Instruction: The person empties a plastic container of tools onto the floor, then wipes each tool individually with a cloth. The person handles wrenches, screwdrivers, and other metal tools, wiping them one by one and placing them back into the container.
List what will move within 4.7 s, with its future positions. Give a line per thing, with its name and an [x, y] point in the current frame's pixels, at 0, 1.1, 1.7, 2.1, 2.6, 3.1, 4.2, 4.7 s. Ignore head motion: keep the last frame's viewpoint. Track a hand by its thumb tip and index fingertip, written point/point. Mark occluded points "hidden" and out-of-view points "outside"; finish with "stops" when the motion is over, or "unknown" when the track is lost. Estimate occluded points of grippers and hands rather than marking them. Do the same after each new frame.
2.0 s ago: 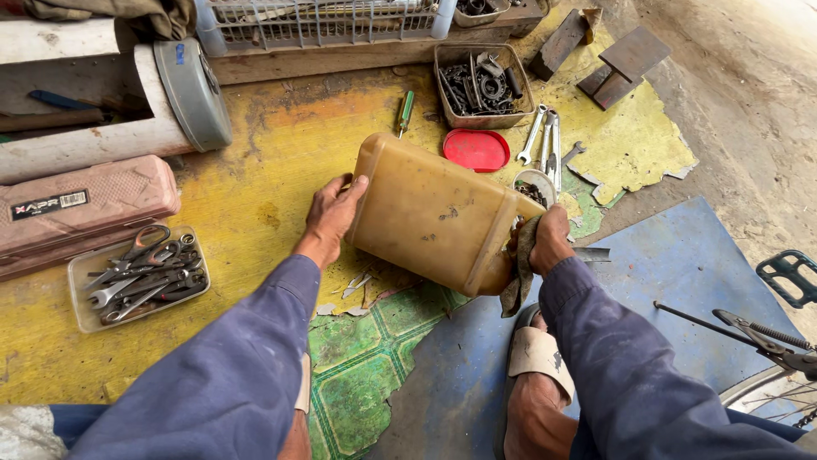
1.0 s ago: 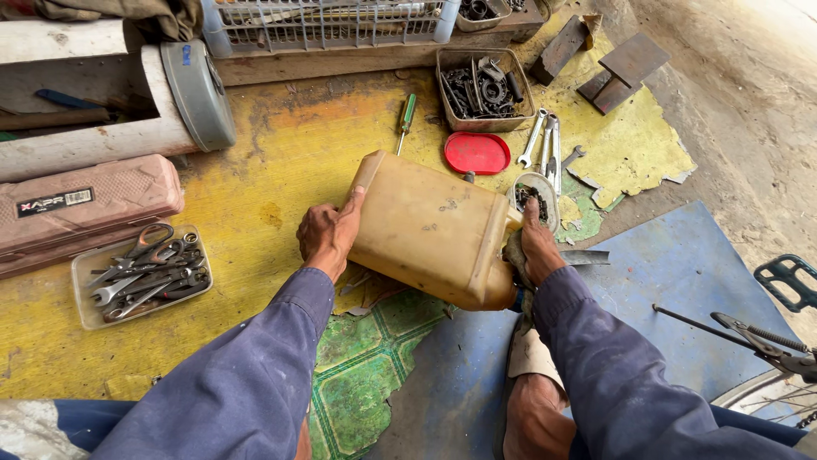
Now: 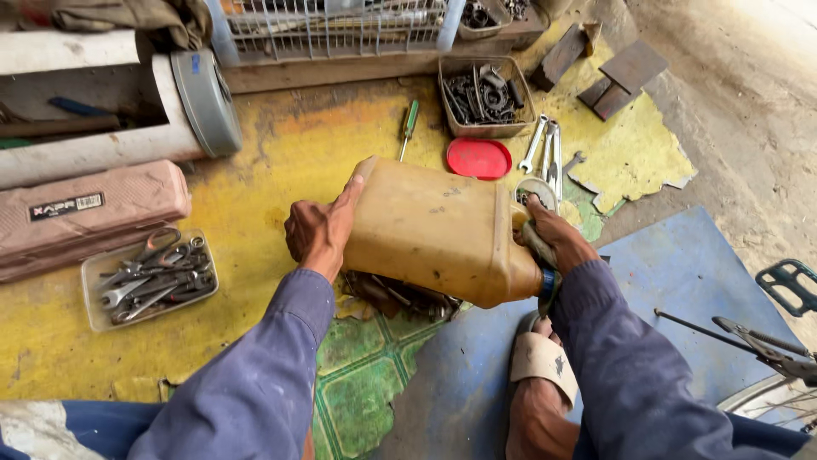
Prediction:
yellow cut-open plastic jug: [440, 235] [451, 213] [437, 177] [444, 155] [462, 98] [397, 145] [370, 171] [397, 181]
dark olive cloth: [541, 262] [543, 272] [547, 229] [541, 220] [549, 199] [473, 186] [440, 139] [410, 170]
left hand: [361, 174]/[338, 220] [388, 116]/[353, 170] [319, 125]/[318, 169] [290, 130]/[304, 181] [298, 141]/[311, 185] [312, 137]/[325, 177] [338, 154]/[312, 125] [372, 165]/[345, 133]
right hand: [532, 192]/[515, 209] [530, 208]/[510, 216] [570, 141]/[535, 174] [587, 138]/[547, 166] [597, 128]/[554, 144] [504, 123]/[487, 153] [533, 54]/[479, 74] [409, 197]/[416, 192]

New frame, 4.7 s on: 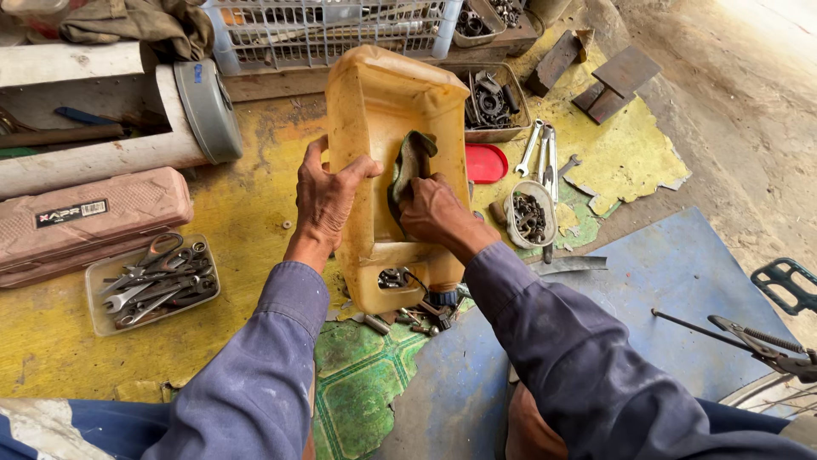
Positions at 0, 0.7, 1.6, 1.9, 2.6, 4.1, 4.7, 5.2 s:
yellow cut-open plastic jug: [396, 181] [416, 209] [428, 224] [431, 229] [405, 171] [367, 174] [377, 174] [384, 183]
dark olive cloth: [408, 172] [389, 216] [425, 164] [409, 176] [412, 225] [456, 108] [489, 167] [481, 194]
left hand: [371, 166]/[346, 137] [381, 179]/[380, 171] [397, 184]/[392, 195] [387, 184]/[389, 196] [376, 160]/[367, 123] [368, 155]/[332, 122] [334, 140]/[332, 142] [328, 151]/[332, 159]
right hand: [408, 199]/[414, 194] [375, 221]/[367, 209] [444, 175]/[438, 154] [388, 185]/[396, 148] [417, 233]/[418, 217] [502, 90]/[484, 94] [498, 96]/[493, 118] [464, 131]/[456, 151]

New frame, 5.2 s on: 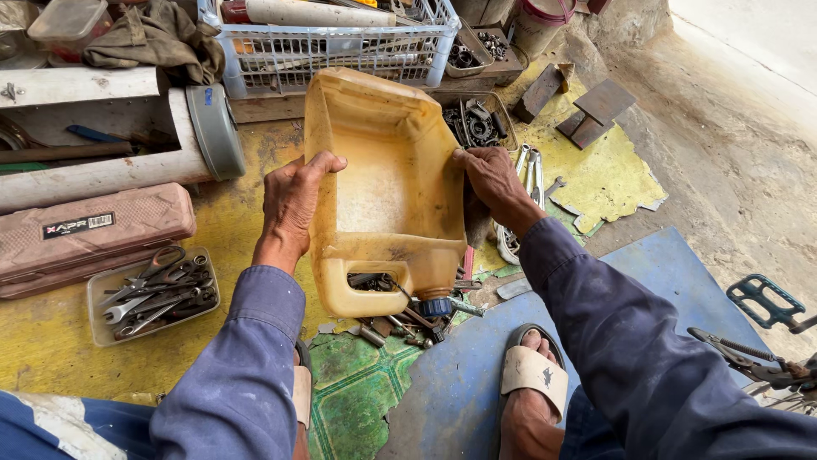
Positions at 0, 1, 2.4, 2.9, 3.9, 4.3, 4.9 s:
yellow cut-open plastic jug: [386, 194] [274, 187] [269, 144] [291, 138] [340, 157] [338, 148] [335, 151]
dark olive cloth: [475, 207] [469, 249] [419, 261] [424, 245] [474, 222] [466, 216] [439, 246]
green-handled screwdriver: hidden [421, 165] [421, 165] [426, 149] [470, 138] [456, 128] [388, 148]
left hand: [336, 163]/[339, 171] [247, 172]/[220, 156] [257, 136]/[193, 148] [288, 140]/[247, 181] [344, 153]/[335, 192] [334, 169]/[338, 178] [395, 160]/[400, 171]
right hand: [459, 148]/[452, 167] [444, 210]/[455, 205] [384, 228]/[398, 220] [405, 189]/[422, 198] [469, 183]/[471, 187] [461, 175]/[462, 179] [417, 215]/[418, 220]

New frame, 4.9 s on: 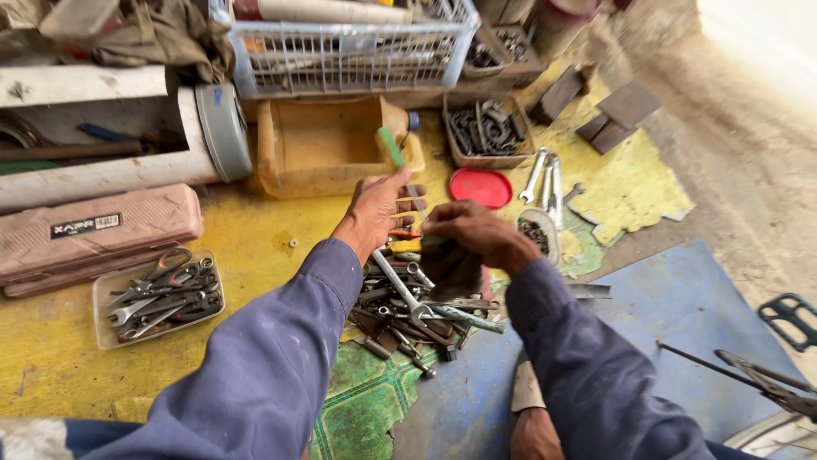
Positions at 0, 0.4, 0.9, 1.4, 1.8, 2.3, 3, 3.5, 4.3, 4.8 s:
dark olive cloth: [449, 262] [484, 211] [462, 208] [511, 224] [480, 224] [437, 226] [406, 282] [410, 296] [442, 243] [526, 276]
green-handled screwdriver: [396, 158] [417, 200] [445, 250] [498, 282] [475, 312] [452, 228] [345, 262] [322, 276] [366, 205] [336, 153]
left hand: [405, 169]/[410, 180] [410, 212]/[418, 222] [454, 255]/[455, 250] [466, 280]/[460, 281] [465, 272]/[466, 282] [430, 246]/[430, 258] [332, 184]/[348, 190] [291, 202]/[302, 200] [325, 171]/[328, 180] [292, 143]/[295, 150]
right hand: [427, 228]/[428, 233] [509, 146]/[485, 153] [448, 183]/[440, 203] [560, 164]/[501, 183] [501, 181]/[465, 223] [444, 199]/[398, 226] [386, 279]/[384, 294] [385, 289]/[386, 308] [434, 247]/[431, 254] [515, 267]/[516, 279]

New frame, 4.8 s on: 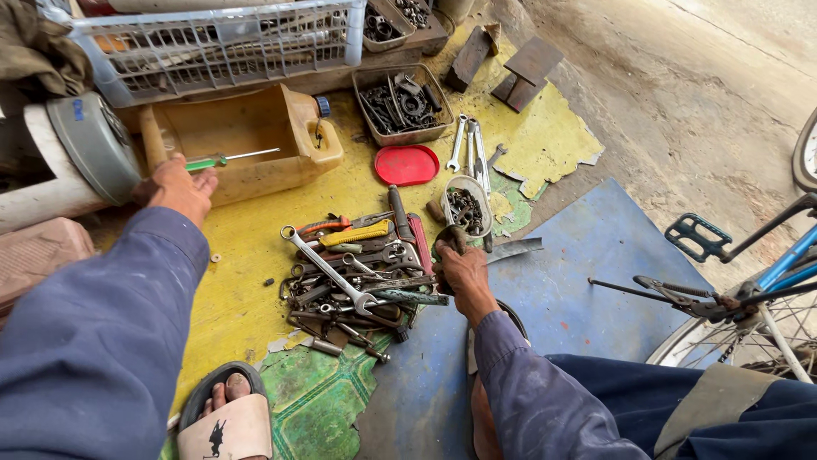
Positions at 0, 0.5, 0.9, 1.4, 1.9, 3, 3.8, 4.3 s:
dark olive cloth: [449, 249] [381, 274] [377, 281] [432, 196] [394, 234] [428, 201] [299, 269] [279, 345]
green-handled screwdriver: [227, 158] [208, 164] [200, 198] stops
large silver combination wrench: [329, 271] [329, 271] [329, 271] [357, 235] [333, 197] [403, 253] [290, 235] [177, 239]
left hand: [176, 156]/[184, 162] [162, 157]/[184, 172] [252, 207]/[255, 216] [334, 278]/[319, 276] [344, 275]/[340, 288] [389, 284]/[405, 327] [268, 198]/[288, 208] [78, 170]/[111, 180]
right hand: [437, 242]/[440, 254] [373, 290]/[386, 291] [357, 292]/[366, 283] [420, 211]/[417, 207] [429, 181]/[384, 206] [450, 143]/[410, 161] [267, 264]/[271, 289] [232, 339]/[243, 349]

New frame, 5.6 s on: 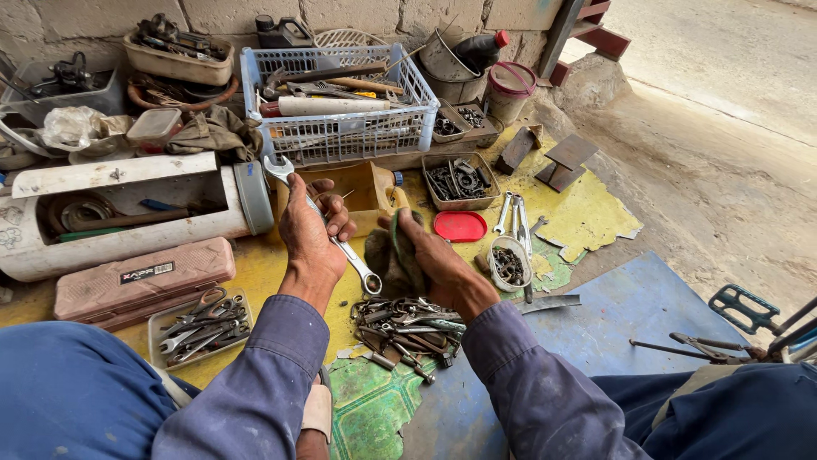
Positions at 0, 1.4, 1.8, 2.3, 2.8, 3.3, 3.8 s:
dark olive cloth: [396, 258] [454, 227] [495, 224] [455, 233] [418, 248] [375, 276] [390, 271]
large silver combination wrench: [324, 225] [463, 217] [471, 251] [467, 227] [441, 219] [346, 235] [333, 229]
left hand: [288, 175]/[326, 186] [439, 240]/[432, 260] [458, 266]/[451, 279] [445, 258]/[443, 265] [404, 237]/[406, 250] [348, 223]/[352, 231] [310, 205]/[314, 209]
right hand: [401, 214]/[373, 235] [463, 202]/[449, 214] [521, 197]/[500, 205] [478, 202]/[459, 210] [425, 220]/[412, 231] [368, 260]/[371, 280] [381, 244]/[373, 256]

